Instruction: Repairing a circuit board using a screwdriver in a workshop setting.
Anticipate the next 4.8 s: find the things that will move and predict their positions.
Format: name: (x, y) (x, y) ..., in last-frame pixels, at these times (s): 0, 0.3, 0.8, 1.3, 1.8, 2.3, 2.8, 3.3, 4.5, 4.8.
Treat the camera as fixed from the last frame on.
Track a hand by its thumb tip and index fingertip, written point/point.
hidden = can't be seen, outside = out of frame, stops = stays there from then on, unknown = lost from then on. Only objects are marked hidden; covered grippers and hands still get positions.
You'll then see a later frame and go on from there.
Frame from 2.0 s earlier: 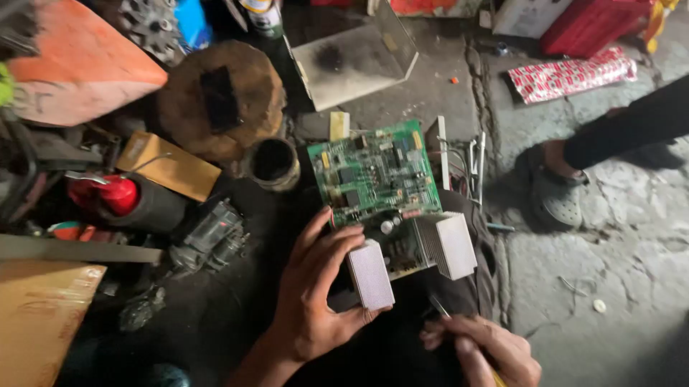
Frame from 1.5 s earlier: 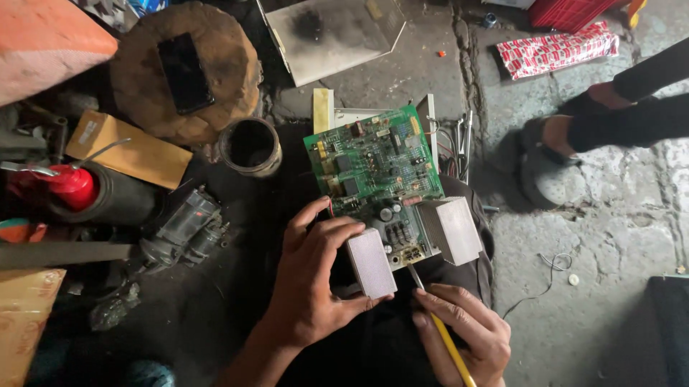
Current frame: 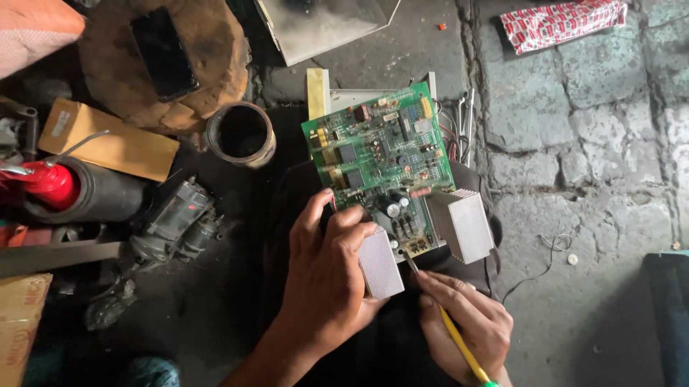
green circuit board with heat sinks: (389, 178) (389, 181) (393, 186) (385, 180) (386, 182) (392, 186) (397, 186) (398, 188) stops
yellow screwdriver with green handle: (461, 344) (463, 345) (465, 356) (461, 350) (467, 346) (454, 359) (462, 351) stops
left hand: (395, 271)/(354, 229) (389, 298)/(367, 220) (418, 116)/(378, 117) (418, 301)/(411, 234) (387, 269)/(364, 196) (391, 280)/(375, 227) (394, 275)/(377, 230) (393, 277)/(379, 231) (396, 279)/(382, 234) (396, 281)/(385, 237)
right hand: (432, 298)/(425, 275) (431, 297)/(425, 276) (431, 299)/(424, 280) (426, 299)/(420, 281) (429, 296)/(429, 280) (414, 303)/(414, 284) (410, 294)/(412, 279) stops

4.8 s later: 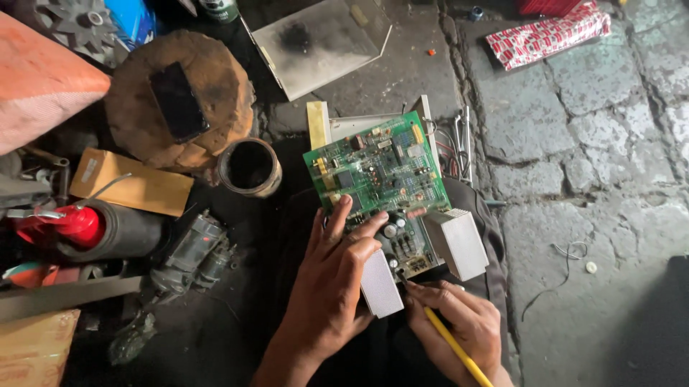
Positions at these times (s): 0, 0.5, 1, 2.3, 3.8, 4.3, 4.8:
green circuit board with heat sinks: (388, 203) (391, 201) (391, 200) (390, 201) (398, 203) (390, 195) (402, 208)
yellow screwdriver with green handle: (458, 350) (459, 350) (462, 353) (463, 352) (519, 356) (529, 337) (503, 350)
left hand: (392, 287)/(374, 245) (392, 281)/(374, 243) (391, 288)/(376, 242) (392, 288)/(378, 244) (413, 302)/(416, 284) (412, 304)/(417, 295) (405, 307)/(374, 232)
right hand: (411, 298)/(412, 281) (413, 301)/(413, 286) (418, 304)/(418, 289) (416, 299)/(418, 284) (431, 314)/(440, 307) (443, 311)/(438, 306) (443, 308)/(438, 296)

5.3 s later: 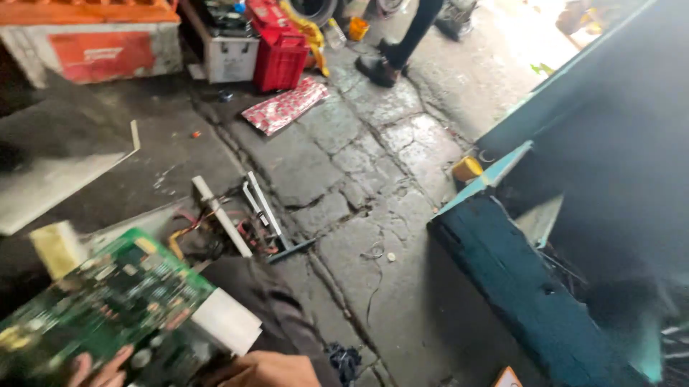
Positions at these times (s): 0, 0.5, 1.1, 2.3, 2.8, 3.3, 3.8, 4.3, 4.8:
green circuit board with heat sinks: (124, 328) (152, 311) (139, 304) (144, 308) stops
yellow screwdriver with green handle: (316, 365) (324, 357) (290, 380) outside (296, 383) (298, 378) (298, 373) (294, 376) (299, 377)
left hand: (119, 385)/(106, 361) outside/(155, 372) (172, 382)/(150, 364) (199, 385)/(146, 364) outside/(145, 362) outside/(138, 358) outside/(140, 359) outside/(144, 360) outside/(141, 359)
right hand: outside (256, 356)/(264, 346) (225, 362)/(222, 347) (234, 376)/(222, 355) (232, 373)/(223, 354) (231, 368)/(221, 357) (236, 362)/(228, 346) (231, 363)/(225, 351) (236, 366)/(228, 354)

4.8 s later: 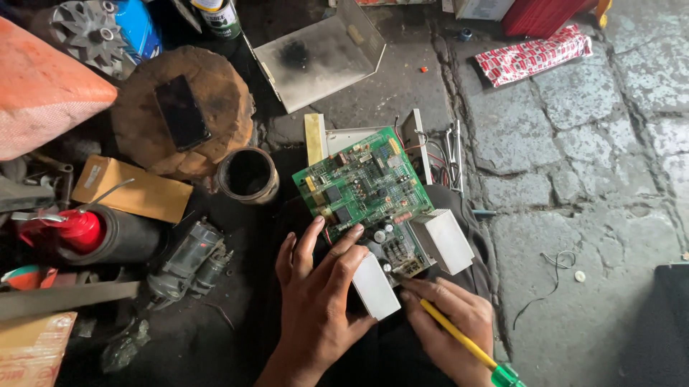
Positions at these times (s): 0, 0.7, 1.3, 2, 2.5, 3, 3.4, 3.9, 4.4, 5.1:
yellow screwdriver with green handle: (468, 343) (456, 348) (462, 345) (458, 346) (460, 344) (454, 346) (450, 345) (471, 338) (451, 346) (455, 344)
right hand: (412, 294)/(410, 280) (410, 292)/(411, 278) (411, 291)/(412, 277) (421, 284)/(423, 270) (411, 291)/(412, 281) (418, 286)/(421, 273) (413, 288)/(414, 280) (417, 288)/(420, 274) (412, 289)/(412, 275) (417, 283)/(419, 270)

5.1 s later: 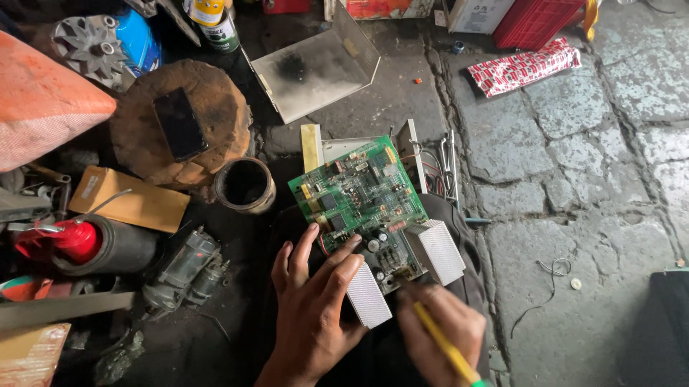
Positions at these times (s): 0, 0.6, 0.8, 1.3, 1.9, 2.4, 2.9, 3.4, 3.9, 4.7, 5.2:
yellow screwdriver with green handle: (449, 350) (448, 349) (442, 354) (447, 350) (444, 353) (455, 347) (451, 349) (446, 354) (447, 350) (451, 345) (509, 339)
left hand: (372, 311)/(357, 255) (372, 305)/(356, 253) (369, 307)/(356, 254) (373, 309)/(356, 254) (373, 305)/(358, 253) (370, 304)/(357, 253) (378, 303)/(356, 253) (374, 303)/(358, 255) (372, 298)/(357, 258) (370, 296)/(356, 255) (411, 342)/(406, 309)
right hand: (410, 290)/(412, 277) (403, 298)/(404, 285) (405, 296)/(405, 282) (399, 300)/(400, 284) (398, 301)/(400, 283) (402, 296)/(404, 281) (411, 289)/(416, 276) (409, 301)/(412, 282) (404, 298)/(409, 282) (412, 287)/(415, 274) (445, 323)/(433, 316)

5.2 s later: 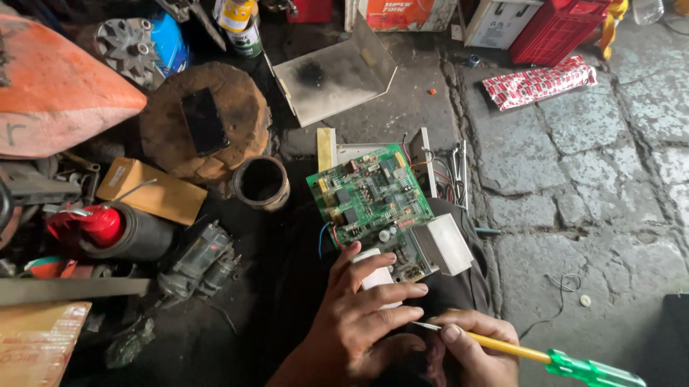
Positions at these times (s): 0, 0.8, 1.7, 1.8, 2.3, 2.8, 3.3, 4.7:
green circuit board with heat sinks: (378, 215) (378, 216) (380, 219) (380, 218) (379, 219) (379, 220) (379, 218) (400, 230)
yellow screwdriver with green handle: (517, 350) (476, 364) (450, 366) (460, 362) (455, 365) (449, 364) (448, 365) outside
left hand: (420, 344)/(417, 311) (394, 317)/(396, 309) (389, 315)/(383, 252) (391, 317)/(383, 253) (389, 318)/(384, 254) (388, 311)/(385, 254) (390, 311)/(385, 254) (413, 313)/(384, 259)
right hand: (452, 331)/(440, 324) (425, 316)/(427, 301) (411, 317)/(413, 299) (413, 312)/(415, 297) (410, 314)/(413, 298) (410, 312)/(413, 292) (408, 319)/(411, 297) (433, 336)/(434, 332)

